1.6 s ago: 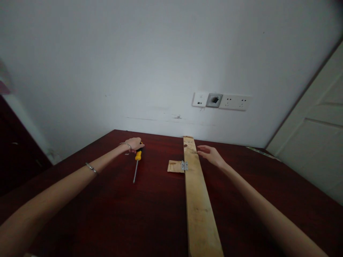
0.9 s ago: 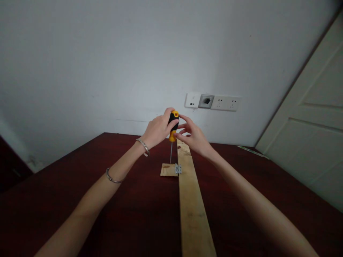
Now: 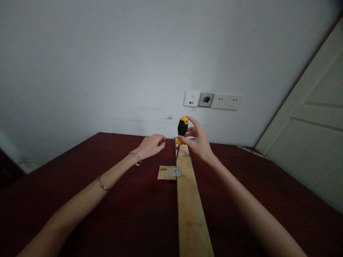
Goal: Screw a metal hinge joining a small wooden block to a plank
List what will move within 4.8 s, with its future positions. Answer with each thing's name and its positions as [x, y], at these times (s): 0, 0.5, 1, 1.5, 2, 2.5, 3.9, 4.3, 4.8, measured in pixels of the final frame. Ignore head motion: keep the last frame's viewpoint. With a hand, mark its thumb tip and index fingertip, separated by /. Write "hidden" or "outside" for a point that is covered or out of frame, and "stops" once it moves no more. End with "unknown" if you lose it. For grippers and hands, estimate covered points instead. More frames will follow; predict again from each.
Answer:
left hand: [165, 143]/[165, 143] [171, 187]/[174, 165] [171, 185]/[173, 169] [171, 185]/[174, 169] [171, 184]/[175, 169] stops

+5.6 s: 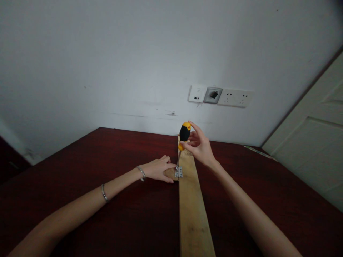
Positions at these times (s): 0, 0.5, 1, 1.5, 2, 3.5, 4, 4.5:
right hand: [182, 144]/[189, 122] [182, 146]/[187, 123] [183, 145]/[185, 124] [184, 141]/[181, 124] [177, 141]/[174, 129] [177, 139]/[179, 126] [181, 139]/[177, 124] [181, 140]/[178, 128]

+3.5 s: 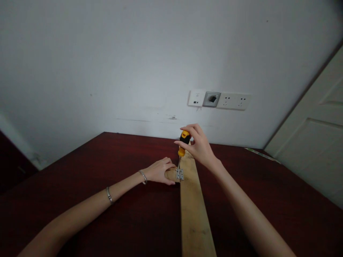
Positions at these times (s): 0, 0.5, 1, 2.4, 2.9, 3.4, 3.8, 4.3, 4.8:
right hand: [177, 143]/[179, 130] [181, 142]/[177, 128] [181, 143]/[178, 132] [180, 145]/[179, 136] [182, 145]/[179, 135] [185, 143]/[179, 134] stops

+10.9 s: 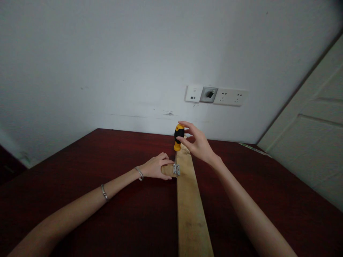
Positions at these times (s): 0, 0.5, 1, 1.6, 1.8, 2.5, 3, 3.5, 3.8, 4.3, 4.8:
right hand: [180, 139]/[178, 123] [178, 141]/[176, 129] [181, 139]/[175, 124] [180, 140]/[177, 127] [181, 139]/[176, 125] [182, 140]/[178, 123] [178, 142]/[176, 129] [176, 144]/[176, 130] [176, 144]/[175, 130] [178, 142]/[174, 128] [183, 138]/[181, 123]

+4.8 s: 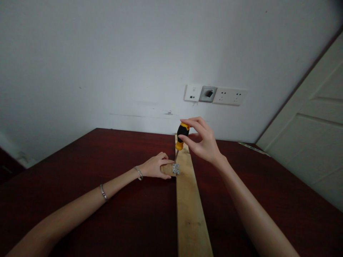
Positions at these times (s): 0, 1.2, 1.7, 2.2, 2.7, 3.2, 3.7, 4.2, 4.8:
yellow and black screwdriver: [180, 143] [179, 150] stops
right hand: [182, 137]/[180, 122] [182, 142]/[179, 128] [181, 142]/[178, 129] [176, 147]/[175, 131] [176, 146]/[176, 131] [179, 143]/[177, 128] stops

